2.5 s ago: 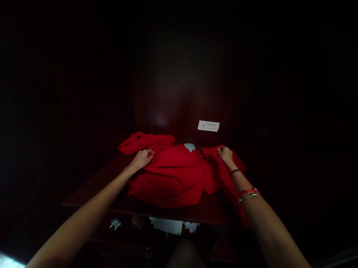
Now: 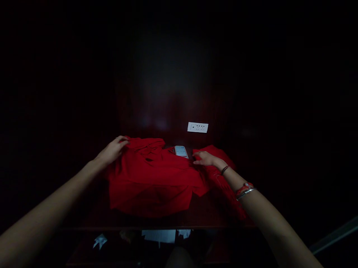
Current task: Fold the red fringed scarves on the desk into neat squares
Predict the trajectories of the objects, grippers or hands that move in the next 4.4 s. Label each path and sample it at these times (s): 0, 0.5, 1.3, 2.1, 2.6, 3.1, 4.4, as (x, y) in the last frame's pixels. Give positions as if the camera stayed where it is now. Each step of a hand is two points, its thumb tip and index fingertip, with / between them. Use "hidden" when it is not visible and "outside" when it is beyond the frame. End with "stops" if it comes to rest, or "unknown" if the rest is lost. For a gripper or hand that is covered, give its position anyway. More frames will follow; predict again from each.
red fringed scarf: (157, 179) (156, 177) (164, 183) (159, 184) (161, 157) (170, 131) (164, 166)
left hand: (127, 145)/(131, 144) (152, 141)/(153, 126) (154, 175)/(161, 175) (138, 164)/(142, 160) (109, 132)/(111, 128) (67, 75)/(64, 71) (158, 173)/(156, 168)
right hand: (194, 164)/(193, 156) (163, 143)/(164, 144) (182, 185)/(177, 174) (189, 178)/(192, 182) (208, 111)/(204, 113) (231, 94)/(230, 96) (184, 170)/(181, 166)

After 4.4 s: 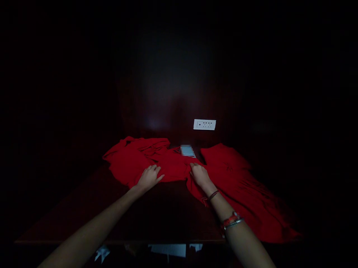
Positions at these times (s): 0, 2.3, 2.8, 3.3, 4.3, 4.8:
red fringed scarf: (171, 167) (172, 152) (153, 163) (158, 170) (165, 160) (168, 159)
left hand: (163, 175)/(161, 170) (129, 133)/(131, 132) (127, 132)/(124, 132) (151, 141)/(154, 140) (133, 133)/(137, 134) (103, 128)/(106, 124)
right hand: (193, 171)/(189, 167) (209, 124)/(206, 125) (211, 139)/(214, 141) (177, 159)/(172, 152) (219, 124)/(219, 127) (230, 130)/(232, 132)

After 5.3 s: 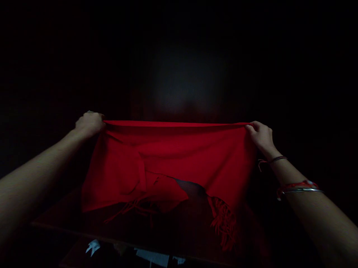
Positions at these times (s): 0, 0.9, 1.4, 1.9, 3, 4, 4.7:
red fringed scarf: (171, 155) (163, 167) (167, 147) (158, 187) (156, 188) (147, 190) (139, 187)
left hand: (104, 124)/(104, 120) (107, 129)/(104, 128) (76, 98)/(76, 96) (103, 136)/(103, 132) (149, 186)/(149, 176) (180, 179)/(182, 161) (186, 168)/(188, 168)
right hand: (247, 125)/(245, 127) (243, 172)/(242, 173) (300, 139)/(293, 131) (231, 153)/(231, 150) (236, 190)/(240, 188) (242, 148)/(241, 144) (195, 180)/(195, 172)

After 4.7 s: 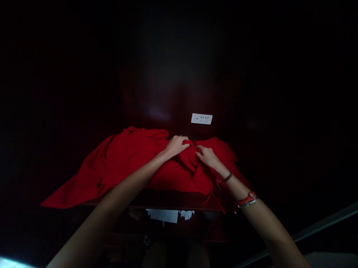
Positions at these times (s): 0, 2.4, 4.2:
red fringed scarf: (145, 164) (164, 158) (148, 166)
left hand: (187, 143)/(189, 144) (128, 113)/(124, 116) (182, 156)/(181, 152)
right hand: (196, 154)/(195, 147) (244, 122)/(245, 123) (213, 155)/(211, 153)

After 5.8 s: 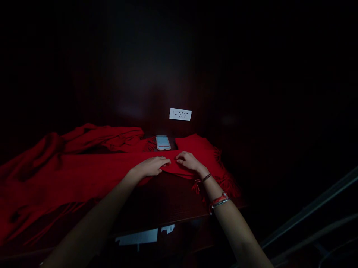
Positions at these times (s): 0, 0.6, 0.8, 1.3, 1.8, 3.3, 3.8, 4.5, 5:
red fringed scarf: (109, 174) (107, 173) (107, 174) (108, 174) (111, 173) (118, 163) (138, 157) (129, 158) (116, 165)
left hand: (160, 169)/(171, 165) (160, 163)/(163, 162) (167, 171)/(168, 163) (167, 168)/(168, 167) (170, 166)/(171, 166) (161, 142)/(160, 144) (140, 131)/(145, 133) (135, 138)/(134, 130) (112, 157)/(116, 156)
right hand: (177, 161)/(175, 160) (179, 170)/(176, 164) (180, 165)/(178, 162) (181, 166)/(181, 166) (188, 164)/(187, 164) (222, 131)/(218, 133) (219, 135)/(215, 139) (225, 118)/(226, 114) (226, 133)/(223, 133)

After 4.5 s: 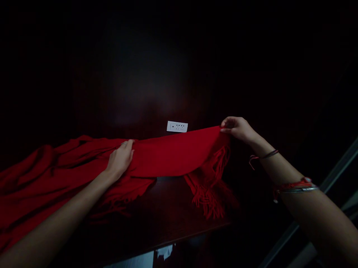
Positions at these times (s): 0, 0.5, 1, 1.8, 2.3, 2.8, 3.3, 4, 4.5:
red fringed scarf: (129, 171) (114, 178) (117, 172) (119, 179) (113, 184) (106, 187) (103, 186) (102, 184) (105, 185)
left hand: (134, 150)/(134, 142) (109, 170)/(114, 169) (97, 155)/(105, 152) (89, 182)/(109, 185) (80, 204)/(106, 192) (154, 179)/(149, 172) stops
right hand: (220, 130)/(220, 128) (221, 144)/(218, 144) (222, 147)/(220, 147) (224, 178)/(219, 177) (226, 183)/(221, 185) (159, 179)/(159, 171) (166, 177)/(166, 168) (197, 169)/(201, 163) (197, 179)/(197, 171)

